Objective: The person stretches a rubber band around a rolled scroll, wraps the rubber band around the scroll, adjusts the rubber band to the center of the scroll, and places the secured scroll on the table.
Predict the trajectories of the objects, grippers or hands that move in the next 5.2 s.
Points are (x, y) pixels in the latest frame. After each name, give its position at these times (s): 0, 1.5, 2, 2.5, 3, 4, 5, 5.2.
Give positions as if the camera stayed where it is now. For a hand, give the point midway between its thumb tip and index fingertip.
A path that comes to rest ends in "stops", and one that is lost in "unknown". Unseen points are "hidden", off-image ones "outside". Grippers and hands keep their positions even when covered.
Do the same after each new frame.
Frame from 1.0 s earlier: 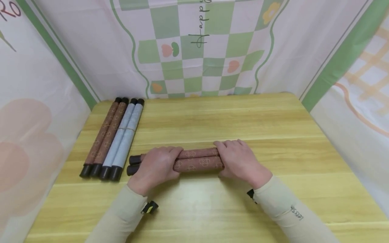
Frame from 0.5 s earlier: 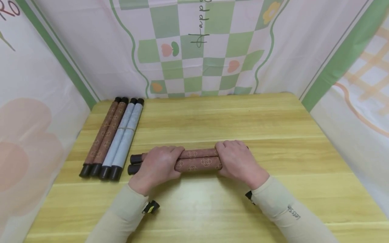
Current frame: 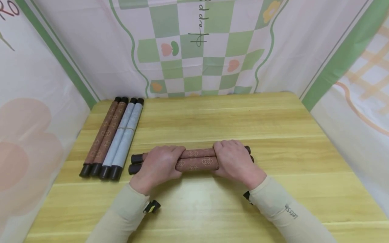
brown patterned rolled scroll: (192, 160) (194, 163) (197, 164) (193, 162) (193, 162) (196, 162) (201, 164) (201, 164)
right hand: (223, 161) (214, 165) (207, 164) (225, 161) (223, 162) (218, 163) (207, 167) (206, 166)

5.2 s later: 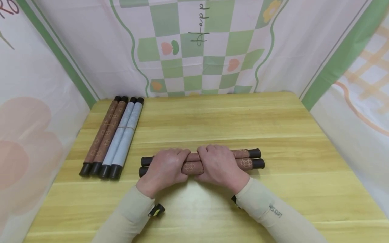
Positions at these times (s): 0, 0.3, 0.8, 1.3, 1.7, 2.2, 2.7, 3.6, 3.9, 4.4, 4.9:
brown patterned rolled scroll: (201, 163) (199, 162) (195, 159) (199, 161) (201, 162) (202, 164) (197, 158) (196, 155) (195, 152) (193, 152) (196, 154)
thin tan rubber band: hidden hidden hidden hidden hidden hidden (200, 157) (201, 152) (199, 149) (198, 150) (199, 153)
left hand: (195, 165) (192, 162) (190, 160) (193, 161) (194, 164) (196, 164) (191, 159) (191, 155) stops
right hand: (206, 165) (206, 162) (218, 161) (213, 163) (208, 167) (204, 167) (214, 159) (210, 153) (212, 147) (215, 145) (215, 150)

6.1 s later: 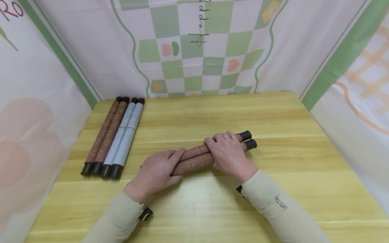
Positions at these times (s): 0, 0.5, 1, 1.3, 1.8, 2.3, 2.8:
brown patterned rolled scroll: (198, 157) (191, 153) (166, 134) (152, 133) (142, 134) stops
thin tan rubber band: (202, 156) (194, 150) (168, 132) (154, 129) (144, 128) stops
left hand: (191, 162) (185, 160) (166, 146) (156, 142) (148, 140) stops
right hand: (219, 150) (218, 143) (221, 140) (221, 141) (220, 142) (220, 144) (220, 146)

